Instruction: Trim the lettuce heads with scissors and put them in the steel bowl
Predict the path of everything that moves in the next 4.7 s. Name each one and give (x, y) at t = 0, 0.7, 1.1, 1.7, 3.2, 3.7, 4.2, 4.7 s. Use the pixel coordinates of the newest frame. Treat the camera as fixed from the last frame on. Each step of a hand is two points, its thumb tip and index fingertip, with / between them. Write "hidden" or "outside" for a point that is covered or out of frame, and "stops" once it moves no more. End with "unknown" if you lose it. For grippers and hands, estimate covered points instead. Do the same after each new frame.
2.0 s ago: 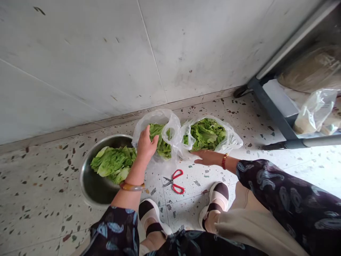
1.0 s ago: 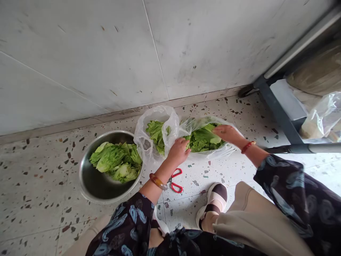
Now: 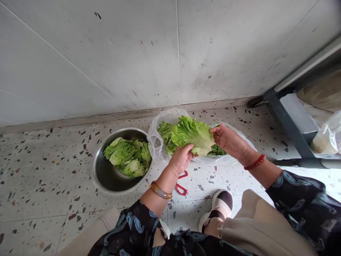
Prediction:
large loose lettuce leaf: (193, 135) (208, 133) (206, 132) (188, 127) (164, 130) stops
clear plastic bag of lettuce: (223, 148) (223, 148) (223, 148) (223, 148) (215, 139) (208, 141) (205, 142) (205, 142)
left hand: (196, 144)/(194, 145) (194, 140)/(195, 137) (197, 141)/(200, 144) (173, 133)/(172, 134) (189, 159)/(189, 162) (186, 158)/(187, 160) (185, 155)/(187, 160) (185, 154)/(186, 158)
right hand: (220, 123)/(213, 132) (216, 130)/(214, 130) (212, 128)/(209, 130) (204, 130)/(202, 132) unknown

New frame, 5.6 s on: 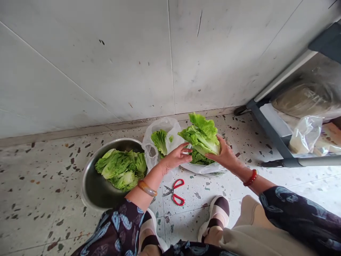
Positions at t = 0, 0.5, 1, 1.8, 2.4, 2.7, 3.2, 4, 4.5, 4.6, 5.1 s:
lettuce head: (201, 135) (185, 142) (190, 144) (184, 144) (197, 147) (201, 149) (180, 148) (156, 173) (143, 169) (151, 177) (148, 176)
left hand: (193, 159)/(192, 144) (191, 152)/(186, 141) (195, 153)/(188, 143) (189, 148)/(183, 139) (210, 166)/(200, 144) (215, 166)/(202, 140) (190, 154)/(186, 143) (160, 183)/(163, 168) (148, 182)/(152, 169) (147, 186)/(150, 175) (147, 184)/(153, 173)
right hand: (202, 155)/(209, 136) (208, 149)/(200, 142) (208, 145)/(208, 147) (203, 152)/(200, 143) (212, 156)/(202, 152) (214, 156)/(202, 152) (195, 166)/(190, 151) (152, 155)/(155, 159) (145, 139)/(150, 147) (150, 128)/(152, 136) (152, 147)/(154, 148)

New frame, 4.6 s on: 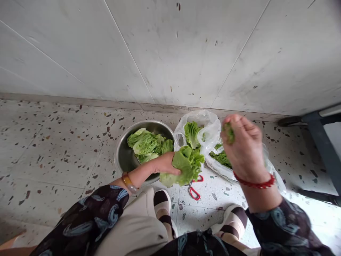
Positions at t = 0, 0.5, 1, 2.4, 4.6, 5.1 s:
red-handled scissors: (193, 188) (193, 188) (193, 188) (193, 188) (194, 181) (195, 183)
lettuce head: (184, 166) (182, 163) (175, 168) (165, 157) hidden (171, 163)
left hand: (181, 174)/(183, 163) (182, 172)/(185, 161) (176, 174)/(178, 163) (165, 170)/(173, 140) unknown
right hand: (222, 118)/(215, 127) (191, 136)/(190, 138) (188, 125)/(185, 130) (169, 164)/(164, 150) (197, 184)/(194, 180) (200, 184)/(196, 181)

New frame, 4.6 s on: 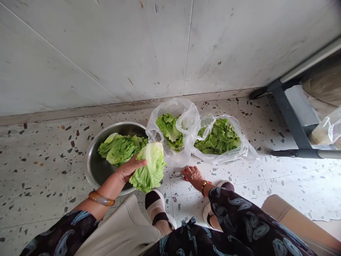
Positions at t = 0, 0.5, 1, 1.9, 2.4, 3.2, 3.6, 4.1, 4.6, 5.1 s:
red-handled scissors: (183, 175) (184, 176) (185, 183) (187, 171) (188, 167) (190, 159) (188, 161) (187, 157) (190, 159) (189, 155)
lettuce head: hidden (148, 168) (148, 169) (153, 171) (160, 170) (157, 162) (160, 167) (160, 165) stops
right hand: (186, 177)/(183, 173) (189, 176)/(185, 174) (188, 185)/(182, 181) (185, 181)/(178, 166) (183, 176)/(177, 163) (184, 166)/(180, 152) (180, 168)/(175, 153) (180, 161)/(179, 158) (182, 166)/(176, 153) (181, 160)/(179, 158)

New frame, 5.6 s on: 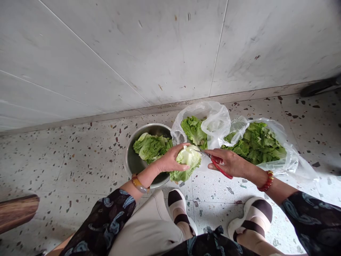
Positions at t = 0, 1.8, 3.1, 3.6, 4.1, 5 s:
red-handled scissors: (214, 161) (207, 179) stops
lettuce head: (186, 162) (172, 160) (198, 156) (192, 157) (177, 161) (167, 148)
left hand: (188, 168)/(192, 147) (173, 148)/(174, 148) (185, 130)/(183, 137) (180, 157)/(187, 133) (178, 167)/(177, 146) (174, 157)/(178, 148)
right hand: (207, 166)/(201, 155) (223, 184)/(219, 182) (201, 147)/(188, 150) (194, 149)/(183, 146) (190, 153)/(169, 170) (182, 160)/(181, 162)

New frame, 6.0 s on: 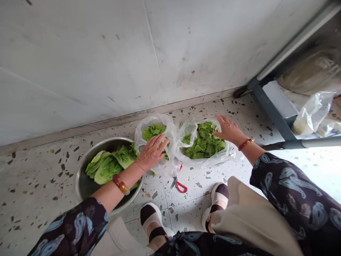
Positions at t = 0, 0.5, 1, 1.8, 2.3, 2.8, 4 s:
clear plastic bag of lettuce: (205, 142) (207, 139) (209, 127) (208, 132) (211, 126) (210, 123) (214, 131)
left hand: (162, 151)/(169, 140) (184, 138)/(188, 131) (183, 136)/(186, 121) (201, 154)/(192, 155) (195, 142)/(188, 143) (192, 150)/(188, 146) (191, 147)/(196, 139)
right hand: (214, 132)/(216, 114) (233, 127)/(227, 123) (227, 109)/(223, 105) (210, 147)/(208, 151) (194, 126)/(190, 124) unknown

